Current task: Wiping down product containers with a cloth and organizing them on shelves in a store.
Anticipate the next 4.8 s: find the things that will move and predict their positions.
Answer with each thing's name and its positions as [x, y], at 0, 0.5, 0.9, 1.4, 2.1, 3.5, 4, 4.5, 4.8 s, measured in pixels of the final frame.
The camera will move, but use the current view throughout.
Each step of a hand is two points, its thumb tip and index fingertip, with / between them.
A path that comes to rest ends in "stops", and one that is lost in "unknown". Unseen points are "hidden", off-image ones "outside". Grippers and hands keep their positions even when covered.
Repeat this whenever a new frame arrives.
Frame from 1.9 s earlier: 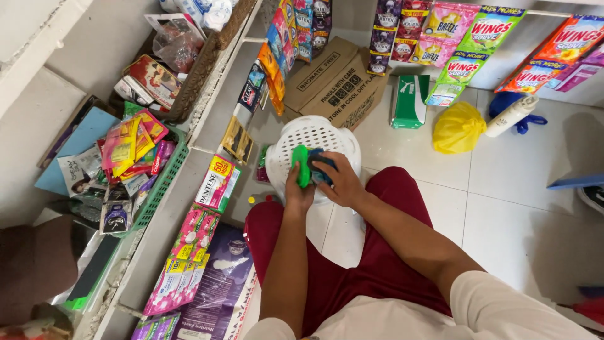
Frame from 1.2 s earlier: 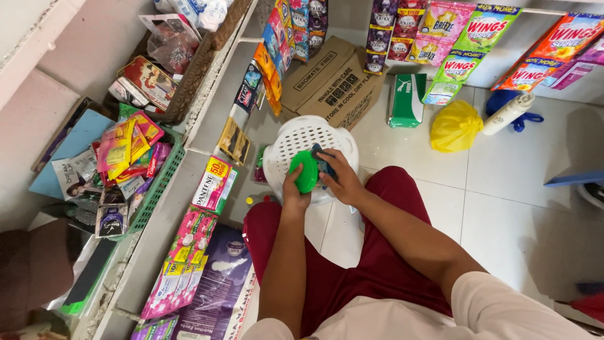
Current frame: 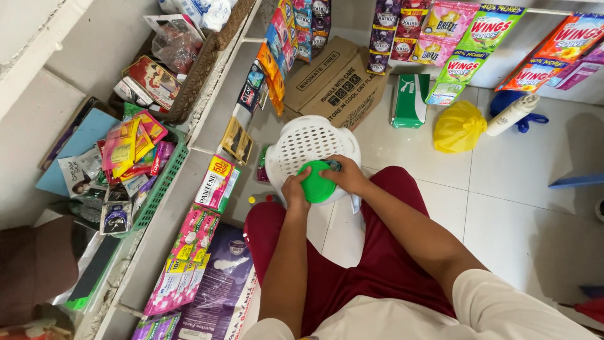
round tub with green lid: [318, 181] [314, 173] [328, 184] [303, 177] [315, 178] [308, 180] [315, 180] [319, 190] [315, 185]
blue and dark gray cloth: [333, 165] [330, 164] [329, 162] [318, 172] [334, 172] [326, 180] [330, 182] stops
left hand: [312, 167]/[301, 179] [302, 160]/[304, 166] [332, 169]/[325, 169] [287, 160]/[294, 167] [305, 168]/[306, 171] [297, 168]/[297, 170] [305, 162]/[307, 164] [317, 171]/[318, 171] [304, 169]/[304, 172]
right hand: [320, 174]/[324, 163] [321, 171]/[325, 157] [335, 159]/[328, 161] [310, 189]/[311, 166] [323, 193]/[324, 160] [316, 199]/[314, 160] [318, 203]/[318, 161] [326, 205]/[318, 164] [325, 204]/[320, 165]

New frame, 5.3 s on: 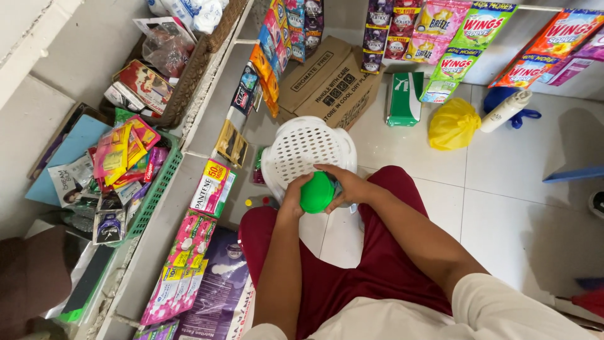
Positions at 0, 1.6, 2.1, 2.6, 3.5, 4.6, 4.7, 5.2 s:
round tub with green lid: [317, 192] [319, 203] [329, 198] [325, 193] [330, 207] [300, 208] [302, 209] [296, 210]
blue and dark gray cloth: [337, 186] hidden hidden hidden hidden [312, 213] [315, 212] [319, 208]
left hand: [310, 173]/[309, 176] [312, 185]/[317, 190] [321, 182]/[330, 189] [322, 172]/[322, 179] [317, 193]/[315, 196] [306, 201]/[304, 195] [312, 206]/[301, 195] [280, 201]/[299, 190]

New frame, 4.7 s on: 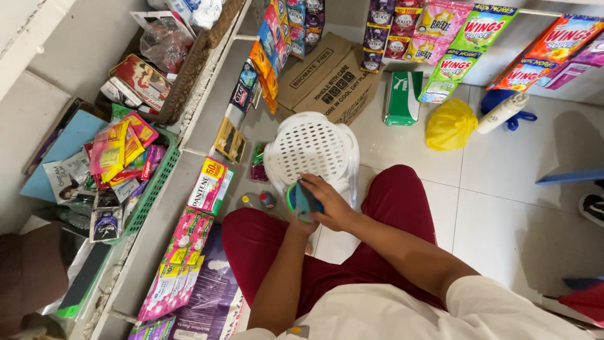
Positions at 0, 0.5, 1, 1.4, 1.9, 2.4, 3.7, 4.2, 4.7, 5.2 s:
blue and dark gray cloth: [306, 201] [310, 197] [311, 196] [316, 197] [331, 175] [318, 191] [317, 190] [318, 196] stops
left hand: [304, 195]/[293, 184] [271, 190]/[291, 179] stops
right hand: [304, 215]/[299, 180] [306, 216]/[305, 179] [307, 215]/[304, 191] [308, 208]/[306, 191] [329, 187]/[327, 161] [317, 207]/[308, 193] [321, 194]/[306, 189] [315, 203]/[305, 193] [314, 204]/[306, 195] [311, 206]/[307, 194]

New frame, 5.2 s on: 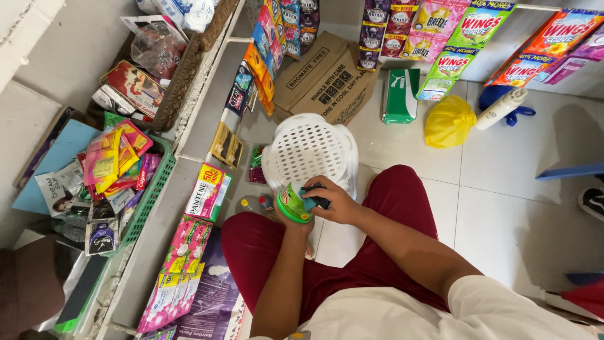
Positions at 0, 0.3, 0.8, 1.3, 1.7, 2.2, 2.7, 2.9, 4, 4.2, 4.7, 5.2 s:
round tub with green lid: [293, 203] [294, 203] [294, 202] [294, 203] [294, 201] [294, 201] [295, 201] [294, 201] [306, 203] [310, 203] [309, 192] [317, 186]
blue and dark gray cloth: [315, 198] [316, 198] [316, 198] [316, 198] [315, 198] [316, 198] [317, 201] [317, 201] [319, 193] [320, 192] [319, 180] [331, 174]
left hand: [271, 195]/[290, 183] [272, 195]/[290, 183] [272, 195]/[291, 184] [273, 194]/[290, 184] [272, 195]/[290, 184] [272, 195]/[290, 184] [272, 195]/[291, 184] [272, 195]/[290, 184] [286, 187]/[305, 185] [288, 186]/[306, 185] [292, 178]/[306, 177] [309, 182]/[302, 175]
right hand: [308, 210]/[303, 197] [309, 209]/[303, 196] [309, 208]/[306, 199] [310, 207]/[309, 196] [305, 211]/[307, 189] [306, 213]/[304, 193] [308, 211]/[309, 198] [308, 211]/[309, 198] [309, 203]/[308, 182] [312, 200]/[309, 182] [320, 193]/[314, 171] [320, 187]/[326, 165]

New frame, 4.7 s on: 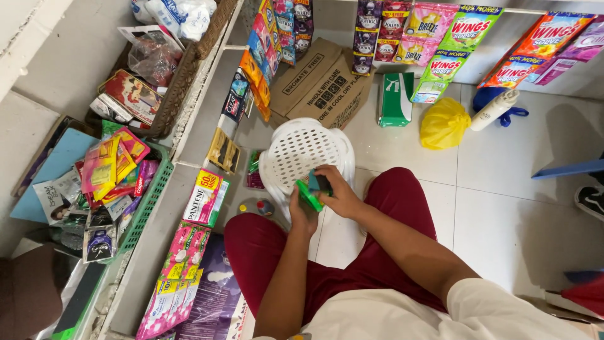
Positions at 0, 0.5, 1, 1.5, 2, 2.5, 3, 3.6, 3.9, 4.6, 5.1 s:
round tub with green lid: [310, 195] [317, 188] [317, 187] [317, 187] [318, 186] [322, 182] stops
blue and dark gray cloth: [319, 182] [330, 176] [333, 176] [333, 176] [334, 177] [338, 173] [338, 172] [338, 173] [336, 170] [331, 169] [328, 175]
left hand: [292, 180]/[306, 179] [309, 185]/[302, 177] [307, 186]/[299, 178] [307, 186]/[298, 177] [307, 186]/[299, 177] [314, 189]/[302, 175] [317, 190]/[303, 175] [320, 191]/[309, 176] stops
right hand: [320, 195]/[314, 173] [320, 189]/[326, 167] [324, 185]/[327, 167] [325, 185]/[327, 167] [327, 184]/[328, 167] [332, 181]/[336, 165] [332, 181]/[338, 162] [333, 184]/[340, 162] [334, 184]/[340, 162] [337, 186]/[334, 164] [343, 189]/[324, 172]

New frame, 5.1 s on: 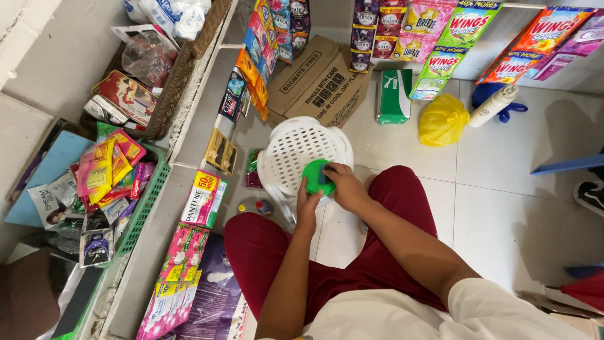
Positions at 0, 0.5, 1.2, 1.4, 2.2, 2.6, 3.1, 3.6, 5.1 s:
blue and dark gray cloth: [327, 174] [321, 179] [315, 181] [315, 181] [319, 179] [315, 174] [315, 180] [315, 171] [319, 171]
right hand: [342, 189]/[323, 171] [334, 188]/[317, 172] [327, 199]/[315, 180] [330, 192]/[316, 179] [323, 191]/[331, 184] [324, 192]/[323, 177] [322, 195]/[327, 188] [323, 195]/[324, 172] [329, 190]/[334, 179]

